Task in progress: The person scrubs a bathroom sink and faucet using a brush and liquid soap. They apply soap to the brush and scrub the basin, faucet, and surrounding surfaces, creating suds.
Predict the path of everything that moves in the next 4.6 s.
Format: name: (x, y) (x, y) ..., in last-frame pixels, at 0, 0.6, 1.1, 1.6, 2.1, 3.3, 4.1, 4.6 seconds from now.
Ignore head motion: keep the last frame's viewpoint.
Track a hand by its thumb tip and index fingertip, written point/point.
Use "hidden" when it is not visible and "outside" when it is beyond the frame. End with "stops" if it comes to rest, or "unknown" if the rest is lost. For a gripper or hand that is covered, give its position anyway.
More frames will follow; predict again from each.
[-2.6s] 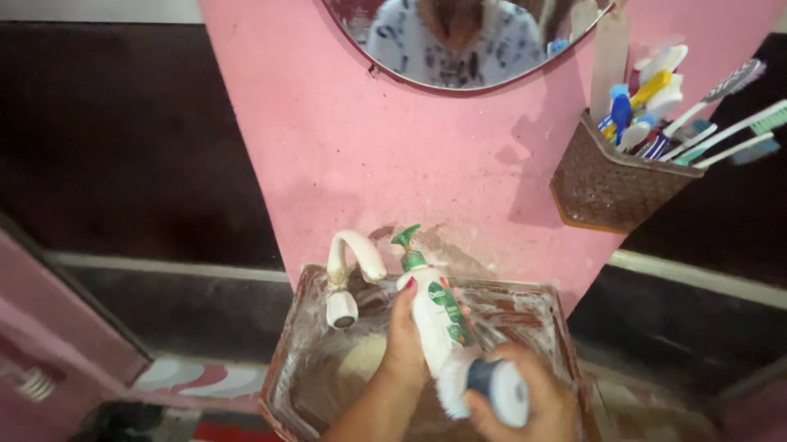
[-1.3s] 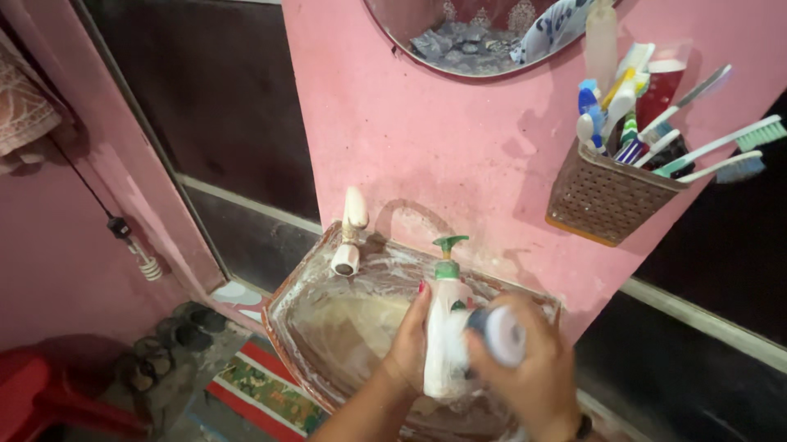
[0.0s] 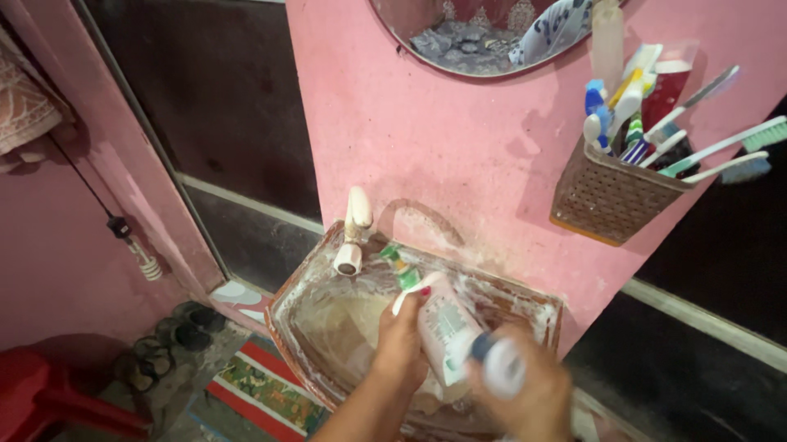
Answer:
white soap bottle with green pump: (440, 324) (455, 318) (523, 312) (538, 321) stops
round blue and white scrub brush: (492, 360) (550, 375) outside (539, 393) (392, 265) (416, 308) (413, 321) (398, 282)
left hand: (423, 295)/(432, 290) (456, 301)/(447, 280) (543, 321)/(518, 278) (470, 347)/(475, 328) (329, 310)/(325, 302) (307, 311)/(307, 297) stops
right hand: (473, 363)/(502, 335) (546, 364)/(561, 359) outside (531, 394)/(557, 373) (386, 271)/(409, 257) (404, 315)/(434, 310) (403, 331)/(421, 318) (385, 288)/(415, 282)

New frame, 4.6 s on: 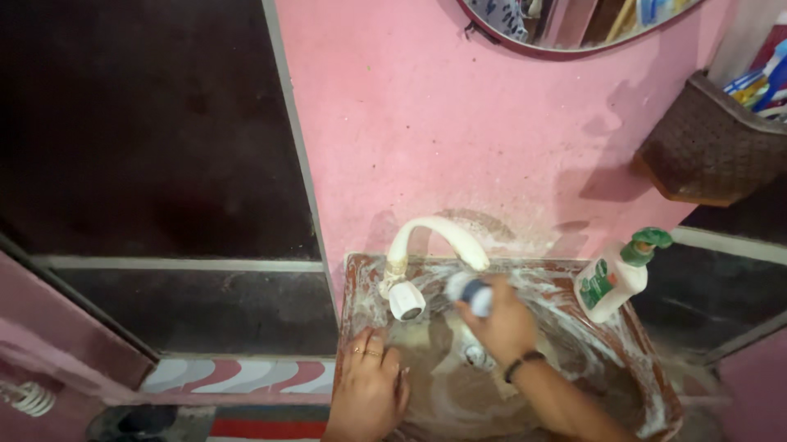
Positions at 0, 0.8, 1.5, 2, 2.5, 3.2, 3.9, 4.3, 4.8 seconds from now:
round blue and white scrub brush: (471, 293) (496, 267) (483, 335) (483, 338) (495, 366) (459, 319) (415, 377) (444, 375) (479, 368)
left hand: (404, 377)/(394, 359) (399, 371)/(388, 336) (399, 371)/(388, 340) (399, 372)/(388, 333) (400, 366)/(391, 326) (405, 364)/(391, 318) (403, 382)/(393, 331) (409, 381)/(395, 345) (443, 371)/(425, 364)
right hand: (460, 306)/(489, 286) (478, 279)/(501, 247) (467, 337)/(492, 318) (477, 344)/(492, 322) (498, 377)/(490, 350) (459, 298)/(466, 315) (405, 376)/(422, 368) (439, 391)/(456, 360) (481, 382)/(476, 343)

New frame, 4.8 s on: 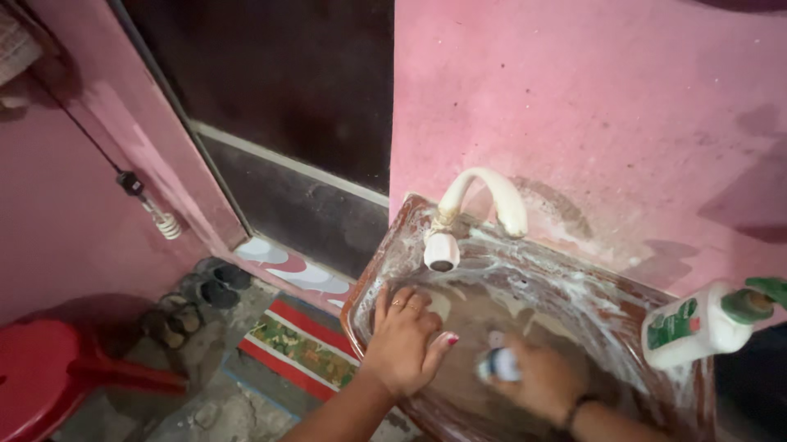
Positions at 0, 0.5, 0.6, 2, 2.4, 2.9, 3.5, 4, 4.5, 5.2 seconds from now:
round blue and white scrub brush: (497, 365) (503, 354) (503, 340) (495, 401) outside outside outside outside (751, 426) (748, 355)
left hand: (449, 340)/(437, 329) (436, 339)/(435, 326) (432, 342)/(436, 332) (438, 334)/(439, 324) (445, 338)/(437, 328) (449, 336)/(439, 328) (497, 371)/(483, 353) (495, 384)/(474, 364) (499, 384)/(476, 366) (493, 384)/(469, 367)
right hand: (492, 378)/(505, 340) (498, 365)/(507, 329) (494, 349)/(506, 320) (476, 397)/(492, 374) outside/(545, 413) outside outside outside (726, 425)/(781, 413) (732, 340)/(775, 344)

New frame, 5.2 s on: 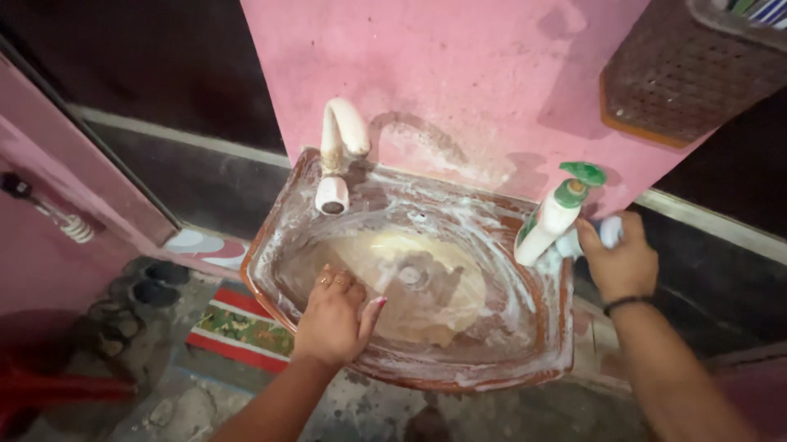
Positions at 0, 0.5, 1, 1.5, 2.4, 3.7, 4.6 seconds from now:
round blue and white scrub brush: (590, 238) (437, 379) (357, 342) (247, 240) (267, 182) (457, 207) (403, 260)
left hand: (379, 301)/(362, 293) (386, 296)/(367, 293) (355, 294)/(365, 281) (170, 210)/(224, 208) (163, 238)/(210, 252) (301, 240)/(284, 180) (305, 242)/(294, 190)
right hand: (576, 228)/(610, 225) (430, 385)/(456, 358) (341, 355)/(368, 324) (230, 243)/(262, 215) (258, 192)/(270, 159) (436, 207)/(479, 193) (387, 265)/(418, 260)

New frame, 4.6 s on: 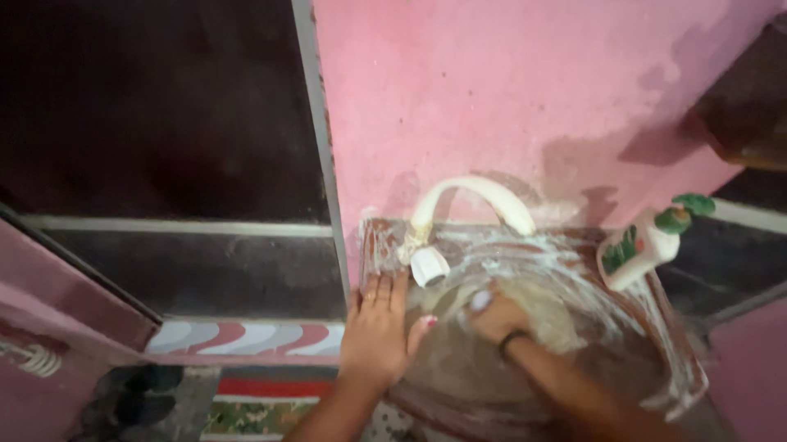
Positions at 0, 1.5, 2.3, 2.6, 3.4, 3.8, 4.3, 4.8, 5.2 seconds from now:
round blue and white scrub brush: (476, 304) (458, 309) (457, 287) (436, 352) (480, 327) (534, 370) (572, 360) (551, 354) (492, 353)
left hand: (429, 318)/(398, 268) (424, 317)/(393, 272) (424, 320)/(395, 273) (423, 320)/(394, 272) (421, 321)/(392, 273) (419, 312)/(388, 266) (427, 337)/(399, 294) (455, 329)/(409, 311) (454, 329)/(411, 310)
right hand: (465, 313)/(487, 300) (459, 317)/(459, 289) (458, 275)/(472, 275) (436, 359)/(440, 339) (471, 337)/(487, 312) (519, 375)/(503, 335) (564, 365)/(566, 348) (543, 362)/(535, 339) (492, 367)/(492, 342)

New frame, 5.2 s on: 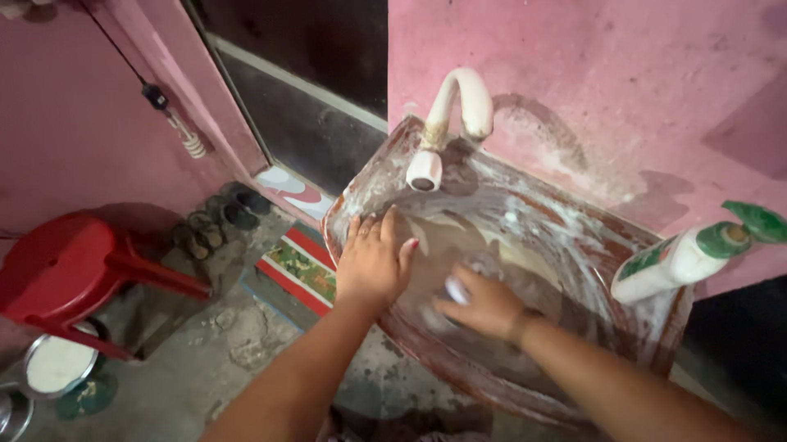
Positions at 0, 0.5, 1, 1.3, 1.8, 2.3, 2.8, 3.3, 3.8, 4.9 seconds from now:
round blue and white scrub brush: (450, 297) (418, 268) (413, 252) (490, 317) (464, 315) (459, 311) (447, 301) (431, 232) (455, 268) (463, 213)
left hand: (413, 245)/(387, 210) (410, 246)/(387, 207) (404, 242)/(389, 204) (399, 239)/(383, 201) (401, 241)/(383, 205) (402, 238)/(383, 204) (404, 245)/(385, 208) (398, 244)/(389, 199) (395, 268)/(403, 223) (386, 268)/(392, 218)
right hand: (439, 306)/(460, 292) (404, 276)/(419, 258) (401, 267)/(407, 234) (475, 329)/(485, 295) (454, 331)/(458, 286) (450, 323)/(456, 290) (434, 313)/(440, 274) (432, 244)/(444, 229) (446, 278)/(469, 258) (461, 225)/(465, 201)

